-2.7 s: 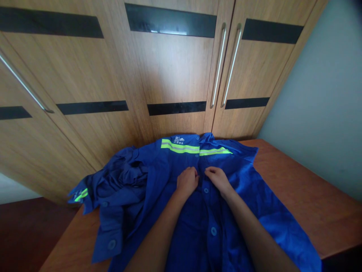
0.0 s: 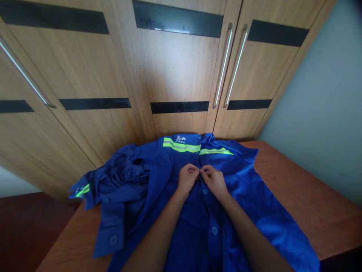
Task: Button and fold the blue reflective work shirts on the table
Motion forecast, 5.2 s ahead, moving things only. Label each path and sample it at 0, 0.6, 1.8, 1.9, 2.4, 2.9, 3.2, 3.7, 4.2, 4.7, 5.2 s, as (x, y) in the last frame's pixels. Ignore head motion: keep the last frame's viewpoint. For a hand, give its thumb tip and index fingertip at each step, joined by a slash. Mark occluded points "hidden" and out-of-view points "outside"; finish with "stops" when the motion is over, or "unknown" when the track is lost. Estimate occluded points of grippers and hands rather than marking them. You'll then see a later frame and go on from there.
left hand: (199, 170)/(198, 171) (199, 172)/(197, 171) (193, 165)/(198, 162) (196, 163)/(199, 160) (194, 160)/(193, 160) (194, 158)/(192, 159) (195, 159)/(193, 160) (194, 160)/(193, 161) (195, 159)/(195, 160) (198, 158)/(200, 158) (198, 158)/(201, 157)
right hand: (202, 171)/(201, 172) (202, 170)/(202, 173) (199, 167)/(198, 163) (198, 166)/(197, 164) (206, 161)/(203, 157) (209, 162)/(202, 157) (203, 164)/(202, 164) (205, 170)/(203, 168) (208, 159)/(205, 158) (207, 160)/(204, 156) (204, 160)/(202, 155)

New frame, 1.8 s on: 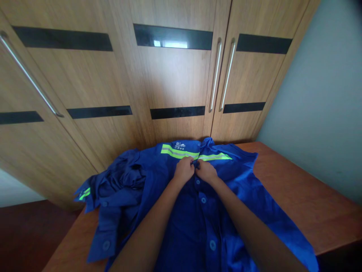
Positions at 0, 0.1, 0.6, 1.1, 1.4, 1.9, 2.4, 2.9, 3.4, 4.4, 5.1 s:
left hand: (192, 167)/(196, 164) (194, 165)/(198, 162) (193, 162)/(192, 162) (192, 160)/(191, 161) (193, 161)/(192, 162) (193, 162)/(192, 163) (194, 161)/(193, 162) (196, 160)/(198, 160) stops
right hand: (198, 169)/(197, 165) (197, 168)/(196, 167) (205, 163)/(202, 159) (207, 164)/(200, 159) (201, 166)/(200, 166) (203, 172)/(202, 170) (205, 161)/(203, 160) (204, 161)/(202, 158) (202, 162)/(200, 157) (202, 162)/(200, 158) (197, 169)/(197, 160)

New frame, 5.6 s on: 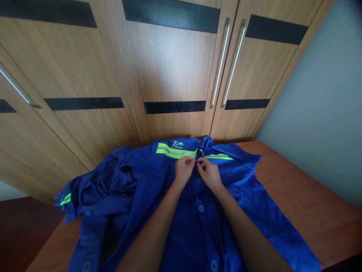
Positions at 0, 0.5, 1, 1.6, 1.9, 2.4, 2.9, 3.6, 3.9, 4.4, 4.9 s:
left hand: (194, 160)/(196, 161) (195, 161)/(197, 161) (197, 160)/(198, 160) (194, 171)/(200, 170) (195, 164)/(196, 168) (196, 165)/(196, 159) (193, 160)/(195, 157) (201, 149)/(199, 150) (196, 147)/(197, 148) (194, 143)/(195, 142) (191, 135)/(190, 136)
right hand: (198, 165)/(196, 163) (199, 164)/(198, 163) (201, 160)/(199, 164) (203, 160)/(202, 152) (207, 153)/(205, 157) (215, 160)/(211, 152) (214, 151)/(213, 150) (209, 150)/(209, 155) (209, 145)/(210, 149) (202, 145)/(201, 144) (212, 139)/(214, 143)

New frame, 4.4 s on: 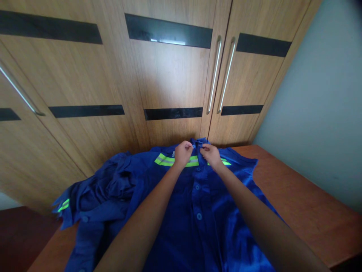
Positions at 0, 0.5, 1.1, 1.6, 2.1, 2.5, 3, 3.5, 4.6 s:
blue work shirt with reflective chest stripe: (197, 216) (197, 216) (197, 216) (197, 216) (197, 217) (197, 217) (197, 217) (197, 215) (196, 224)
left hand: (192, 148)/(192, 147) (189, 140)/(188, 141) (193, 141)/(193, 141) (195, 146)/(198, 146) (196, 146)/(196, 148) (195, 150)/(195, 149) (194, 151)/(196, 151) (171, 157)/(169, 157) (146, 168)/(147, 167)
right hand: (200, 150)/(199, 149) (208, 143)/(211, 147) (202, 148)/(201, 143) (199, 151)/(198, 145) (195, 159)/(193, 146) (198, 148)/(195, 148) (200, 149)/(198, 151) (214, 160)/(212, 157) (221, 166)/(220, 165)

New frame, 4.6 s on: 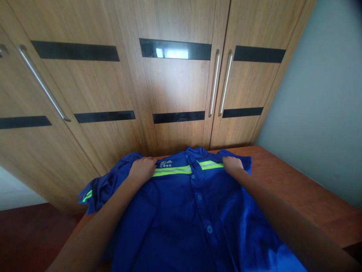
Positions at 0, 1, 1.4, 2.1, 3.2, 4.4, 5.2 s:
left hand: (156, 165)/(156, 164) (161, 167)/(165, 167) (169, 191)/(171, 194) (171, 161)/(170, 160) (186, 168)/(187, 169) (169, 154)/(172, 153) (178, 154)/(176, 156)
right hand: (223, 165)/(223, 164) (196, 174)/(194, 172) (188, 150)/(194, 146) (214, 162)/(213, 150) (199, 146)/(199, 147) (207, 143)/(205, 146) (203, 147)/(202, 150)

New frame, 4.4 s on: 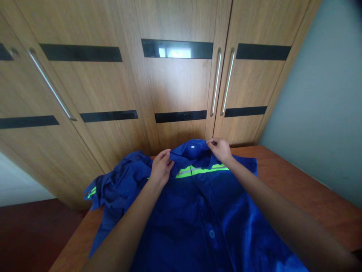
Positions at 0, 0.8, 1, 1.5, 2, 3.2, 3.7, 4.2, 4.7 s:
blue work shirt with reflective chest stripe: (203, 213) (202, 213) (203, 213) (202, 212) (201, 199) (201, 203) (200, 205) (202, 209) (205, 211)
left hand: (170, 153)/(173, 152) (179, 153)/(177, 155) (173, 150)/(174, 152) (180, 157)/(179, 154) (172, 123)/(172, 128) (145, 146)/(144, 144) (185, 194)/(185, 178) (181, 191)/(179, 177) (188, 219)/(190, 198)
right hand: (208, 142)/(206, 145) (205, 146)/(203, 149) (205, 148)/(203, 149) (210, 145)/(207, 147) (201, 128)/(197, 122) (201, 168)/(202, 161) (199, 169)/(202, 161) (205, 178)/(206, 168) (206, 182)/(206, 173)

